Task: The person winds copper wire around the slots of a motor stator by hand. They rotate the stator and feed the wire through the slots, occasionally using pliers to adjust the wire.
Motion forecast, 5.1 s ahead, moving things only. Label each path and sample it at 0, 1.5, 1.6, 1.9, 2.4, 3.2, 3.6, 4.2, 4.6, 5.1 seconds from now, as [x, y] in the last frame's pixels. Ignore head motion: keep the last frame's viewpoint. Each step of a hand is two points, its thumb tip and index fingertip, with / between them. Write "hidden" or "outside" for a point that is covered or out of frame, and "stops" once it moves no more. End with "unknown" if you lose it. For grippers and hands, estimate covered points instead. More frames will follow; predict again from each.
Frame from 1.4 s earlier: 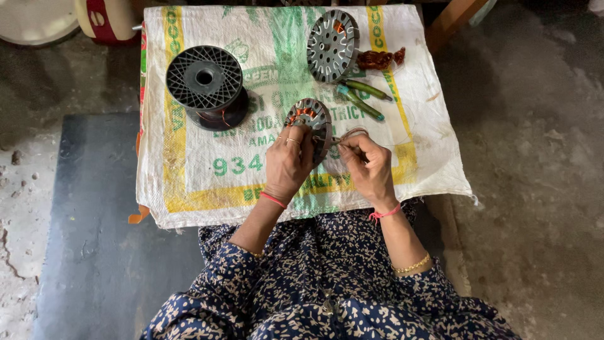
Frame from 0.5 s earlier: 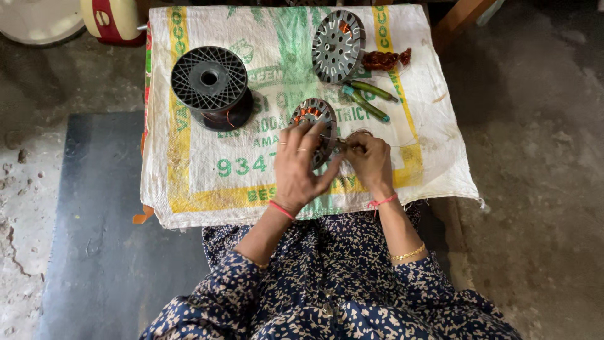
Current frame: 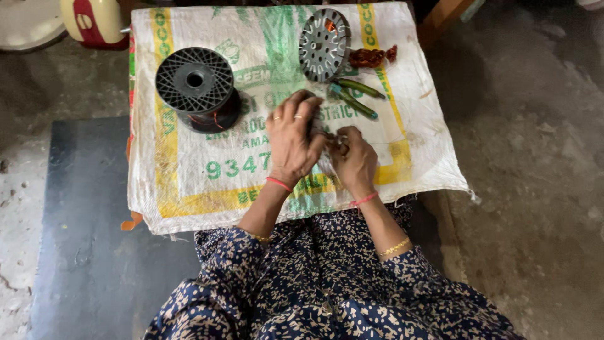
small coil of thin copper wire: [340, 144] [390, 120] [390, 120] [390, 120] [384, 129] [369, 130] [346, 131] [348, 134] [348, 137] [341, 125]
left hand: [321, 136]/[318, 99] [324, 154]/[290, 109] [320, 154]/[287, 112] [321, 160]/[289, 118] [323, 160]/[304, 124] [321, 161]/[303, 126] [319, 155]/[295, 122] [326, 156]/[307, 128] stops
right hand: [332, 144]/[341, 135] [356, 159]/[358, 127] [345, 136]/[343, 117] [323, 143]/[319, 135] [328, 137]/[326, 140] [307, 122]/[313, 125] [297, 145]/[304, 146] [334, 132]/[335, 135] [335, 137]/[335, 140] [331, 120]/[333, 122]

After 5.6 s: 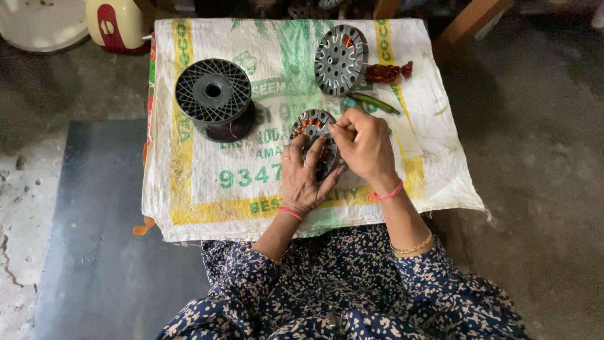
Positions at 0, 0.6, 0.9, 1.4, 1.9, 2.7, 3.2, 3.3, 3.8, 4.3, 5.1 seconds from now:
small coil of thin copper wire: [356, 142] [357, 149] [357, 153] hidden hidden [357, 149] [368, 147] [367, 147] [355, 151] [364, 149] hidden
left hand: [342, 169]/[321, 135] [339, 172]/[307, 132] [333, 166]/[320, 136] [338, 167]/[331, 137] [337, 166]/[325, 138] [338, 166]/[322, 141] [338, 165]/[322, 140] [339, 165]/[321, 139] [338, 166]/[324, 138] [339, 166]/[324, 138] [340, 167]/[322, 133]
right hand: [333, 126]/[342, 132] [318, 131]/[328, 134] [321, 162]/[327, 163] [331, 154]/[337, 156] [331, 151]/[336, 155] [332, 143]/[339, 145] [350, 142]/[354, 145] [346, 143]/[351, 145] [333, 144]/[336, 144] [346, 146]/[350, 151] [349, 125]/[352, 131]

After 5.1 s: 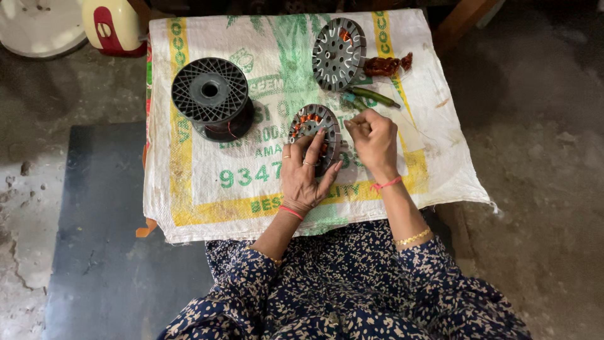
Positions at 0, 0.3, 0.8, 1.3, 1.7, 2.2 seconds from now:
right hand: [349, 121]/[352, 127] [348, 110]/[354, 118] [323, 113]/[333, 116] [307, 121]/[317, 121] [307, 139]/[317, 140] [331, 135]/[336, 133]

